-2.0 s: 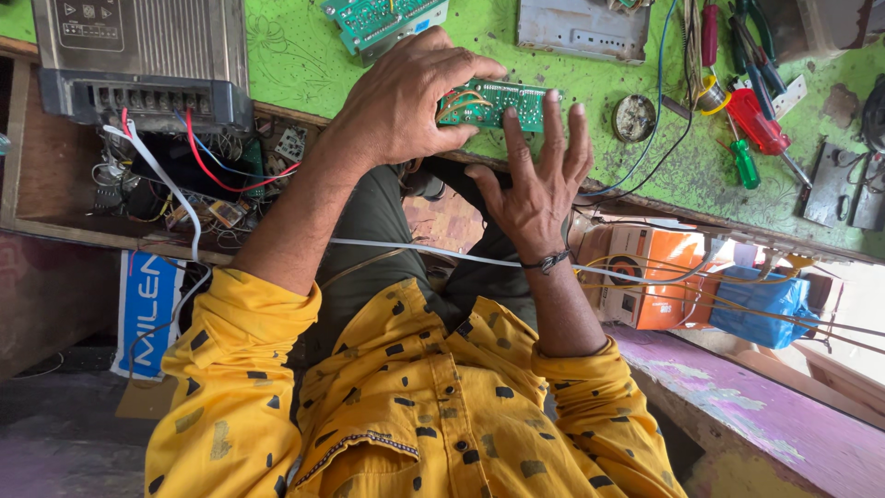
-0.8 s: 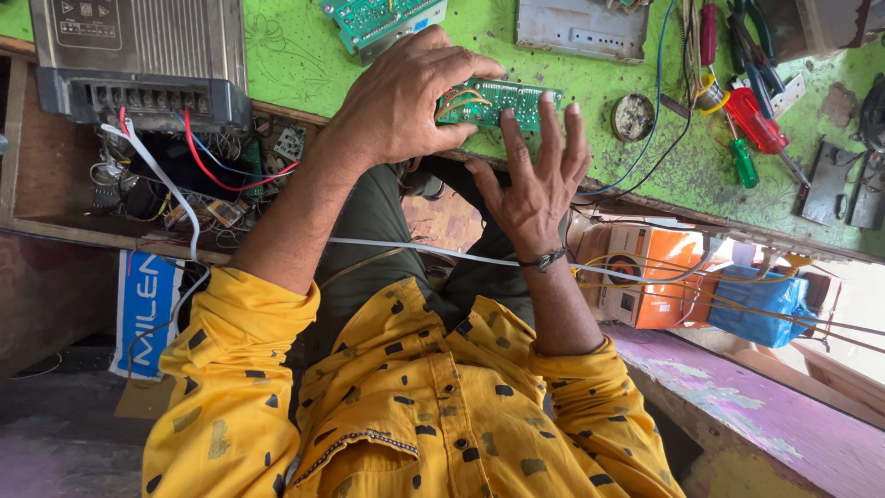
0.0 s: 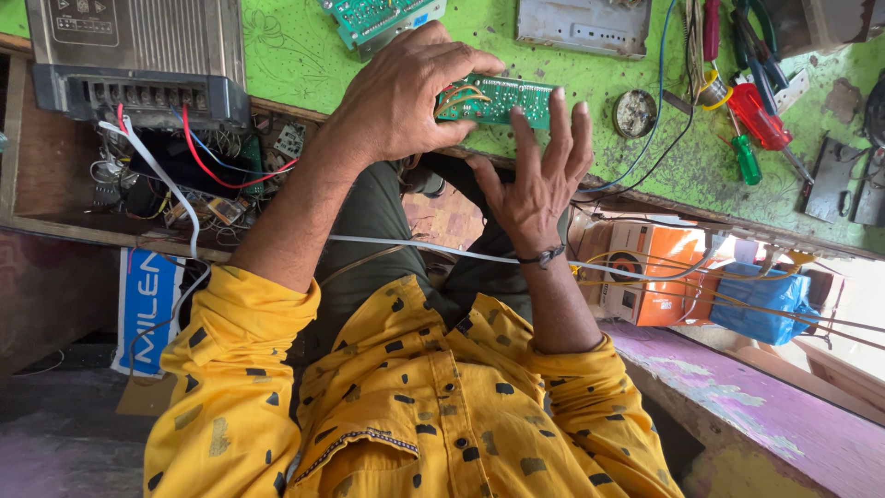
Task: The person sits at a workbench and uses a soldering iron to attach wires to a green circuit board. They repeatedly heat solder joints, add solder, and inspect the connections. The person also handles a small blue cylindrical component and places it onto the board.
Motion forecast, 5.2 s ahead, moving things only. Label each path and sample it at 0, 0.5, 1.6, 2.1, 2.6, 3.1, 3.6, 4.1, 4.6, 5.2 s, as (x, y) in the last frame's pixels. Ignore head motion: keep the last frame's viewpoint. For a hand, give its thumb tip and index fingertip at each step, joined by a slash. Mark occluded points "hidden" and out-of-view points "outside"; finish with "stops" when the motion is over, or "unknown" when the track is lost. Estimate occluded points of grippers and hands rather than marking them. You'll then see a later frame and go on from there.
narrow green circuit board: (495, 102) (495, 101) (509, 96) (509, 96) (509, 96) (507, 95) (515, 85) (512, 83) stops
blue-handled soldering iron: hidden hidden hidden hidden hidden (732, 180) (649, 179) (630, 162) (632, 147) (653, 151)
orange-brown wire pair: (460, 95) (460, 96) (495, 94) (495, 94) (491, 88) (473, 74) hidden hidden hidden hidden
left hand: (468, 128)/(497, 64) (469, 127)/(494, 65) (391, 178)/(387, 170) (448, 165)/(442, 98) (447, 124)/(442, 106) (480, 103)/(473, 81) (471, 95)/(483, 81) (473, 91)/(482, 77) (472, 88)/(483, 75) (470, 83)/(479, 58)
right hand: (469, 155)/(517, 107) (470, 156)/(512, 110) (708, 236)/(756, 217) unknown

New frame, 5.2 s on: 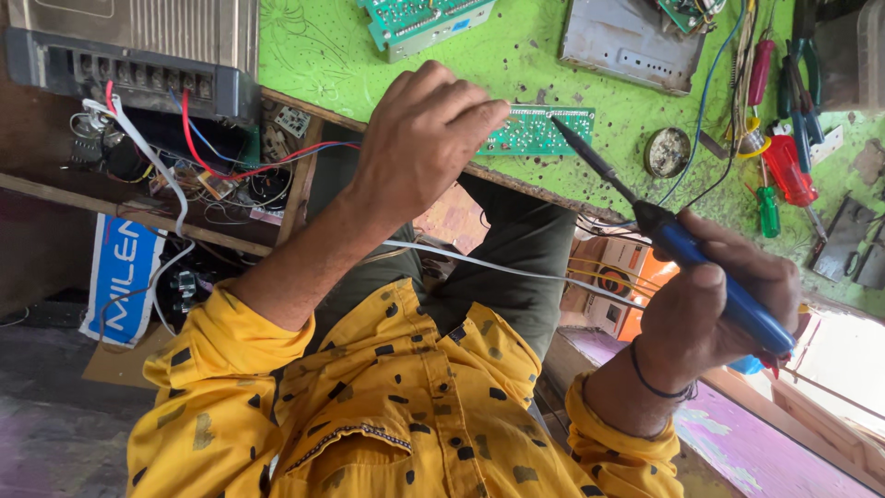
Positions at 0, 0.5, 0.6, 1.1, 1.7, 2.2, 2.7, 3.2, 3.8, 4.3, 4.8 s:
narrow green circuit board: (532, 131) (535, 128) (535, 128) (535, 128) (534, 128) (574, 126) (576, 127) (581, 127) (578, 129) (576, 132) (587, 129)
blue-handled soldering iron: (675, 238) (648, 241) (642, 239) (634, 228) (678, 240) (699, 265) (678, 260) (673, 247) (674, 243) (696, 255) (705, 265)
orange-brown wire pair: hidden hidden hidden (497, 119) (504, 117) (593, 117) (596, 105) (598, 103) (593, 106) (593, 111) (618, 111)
left hand: (493, 127)/(507, 103) (496, 123)/(499, 103) (502, 133)/(494, 111) (495, 132)/(494, 108) (488, 125)/(492, 102) (571, 128)/(561, 118) (561, 132)/(565, 104) (564, 133)/(566, 107) (561, 135)/(556, 119) (554, 137)/(550, 126) (562, 146)/(578, 123)
right hand: (710, 266)/(717, 252) (679, 269)/(702, 256) (672, 267)/(691, 256) (667, 250)/(675, 240) (731, 273)/(727, 252) (733, 299)/(739, 289) (726, 283)/(729, 284) (719, 273)/(713, 268) (718, 260)/(706, 264) (746, 290)/(760, 286) (754, 299)/(756, 290)

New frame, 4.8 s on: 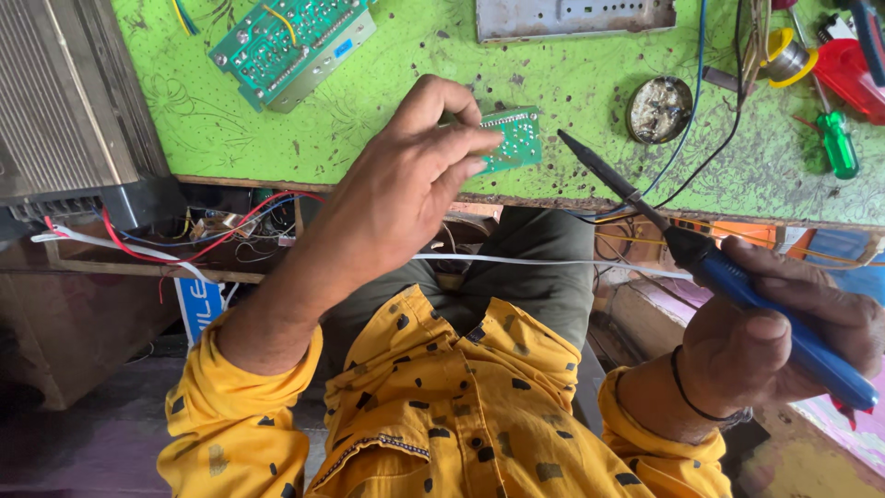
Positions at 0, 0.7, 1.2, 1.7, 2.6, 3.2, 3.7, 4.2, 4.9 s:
narrow green circuit board: (503, 141) (503, 144) (493, 147) (493, 148) (496, 152) (492, 153) (472, 177) (471, 194) (485, 175)
blue-handled soldering iron: (716, 270) (716, 268) (697, 265) (675, 245) (686, 205) (731, 242) outside outside hidden
orange-brown wire pair: (484, 151) (494, 137) (482, 152) (474, 154) (472, 159) (472, 161) (463, 196) (472, 239) (472, 239)
left hand: (479, 168)/(491, 136) (481, 148)/(470, 132) (482, 165)/(470, 145) (472, 163)/(465, 149) (472, 165)/(461, 161) (470, 165)/(460, 164) (448, 183)/(431, 175) (449, 235)/(441, 154) (480, 209)/(468, 135)
right hand: (778, 323)/(799, 293) (783, 319)/(785, 290) (757, 324)/(787, 289) (749, 287)/(767, 263) (745, 218)/(754, 214) (832, 277)/(801, 262) outside outside (847, 266)/(837, 253)

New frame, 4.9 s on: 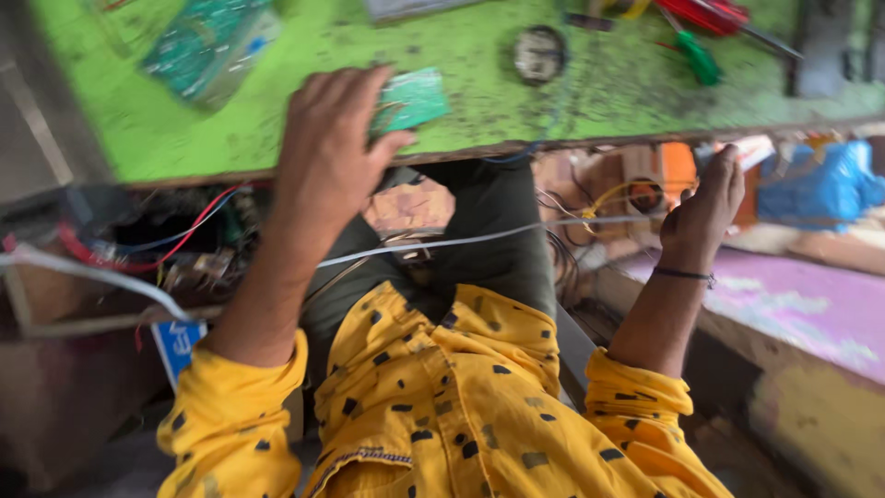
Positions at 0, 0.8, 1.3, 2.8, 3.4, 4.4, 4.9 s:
narrow green circuit board: (407, 101) (404, 92) (402, 87) (404, 89) (406, 87) (359, 127) (359, 127)
orange-brown wire pair: (387, 111) (384, 105) (383, 100) (394, 102) (402, 99) (352, 152) (352, 152)
left hand: (413, 141)/(384, 66) (421, 132)/(387, 52) (416, 126)/(389, 55) (417, 130)/(390, 58) (419, 125)/(392, 54) (352, 227)/(305, 184) outside
right hand: (757, 140)/(751, 138) (426, 173)/(460, 65) (422, 173)/(462, 72) (428, 138)/(442, 79) (436, 129)/(439, 76) (741, 156)/(750, 152) outside

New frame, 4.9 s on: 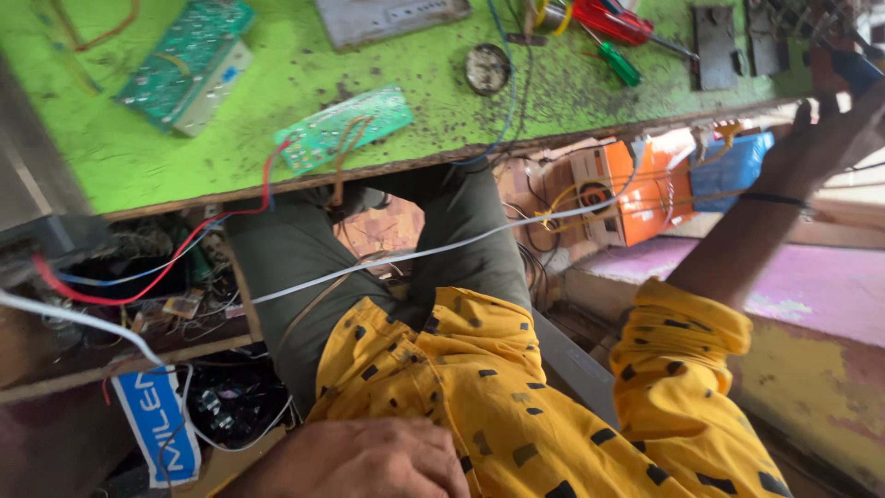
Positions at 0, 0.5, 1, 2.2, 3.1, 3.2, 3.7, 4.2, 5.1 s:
narrow green circuit board: (344, 129) (344, 129) (344, 129) (345, 106) (348, 98) (349, 98) (367, 114) (365, 113) (345, 112)
blue-handled soldering iron: (855, 69) (808, 168) (569, 114) (498, 113) (493, 93) (491, 94) (488, 122) (491, 123) (445, 155)
orange-brown wire pair: (346, 148) (346, 148) (346, 148) (346, 119) (341, 107) (343, 107) (349, 128) (349, 128) (189, 194)
left hand: outside outside (366, 196)/(338, 173) (348, 143)/(324, 144) (340, 122)/(329, 112) (340, 123)/(331, 114) (352, 150)/(340, 142) (352, 152)/(339, 143) (238, 185)/(222, 175)
right hand: outside/(884, 57) (800, 165)/(820, 164) (577, 97)/(589, 96) (547, 99)/(562, 104) (533, 86)/(552, 83) (543, 82)/(557, 81) (534, 122)/(557, 112) (542, 113)/(555, 115) (511, 149)/(534, 131)

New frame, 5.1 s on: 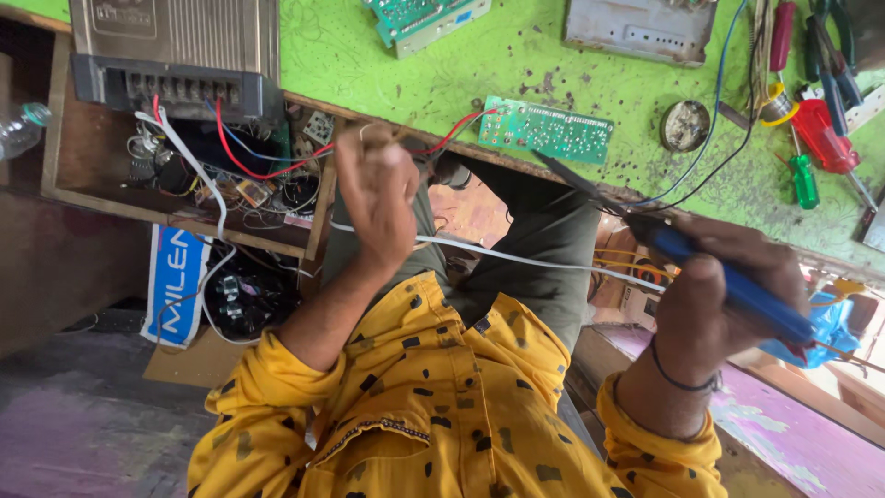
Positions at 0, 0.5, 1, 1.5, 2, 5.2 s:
blue-handled soldering iron: (671, 242) (635, 187) (655, 163) (650, 192) (648, 174) hidden
orange-brown wire pair: (376, 138) (473, 146) (470, 144) (470, 147) (468, 147) (396, 251)
red and blue wire pair: (318, 152) (296, 156) (297, 159) (300, 160) (299, 160) hidden
left hand: (415, 148)/(404, 131) (486, 121)/(478, 106) (485, 119)/(481, 106) (483, 116)/(473, 104) (483, 117)/(473, 103) (225, 184)/(144, 171)
right hand: (714, 257)/(727, 242) (664, 199)/(679, 191) (675, 162)/(687, 161) (689, 195)/(694, 194) (681, 172)/(682, 178) (812, 231)/(821, 225)

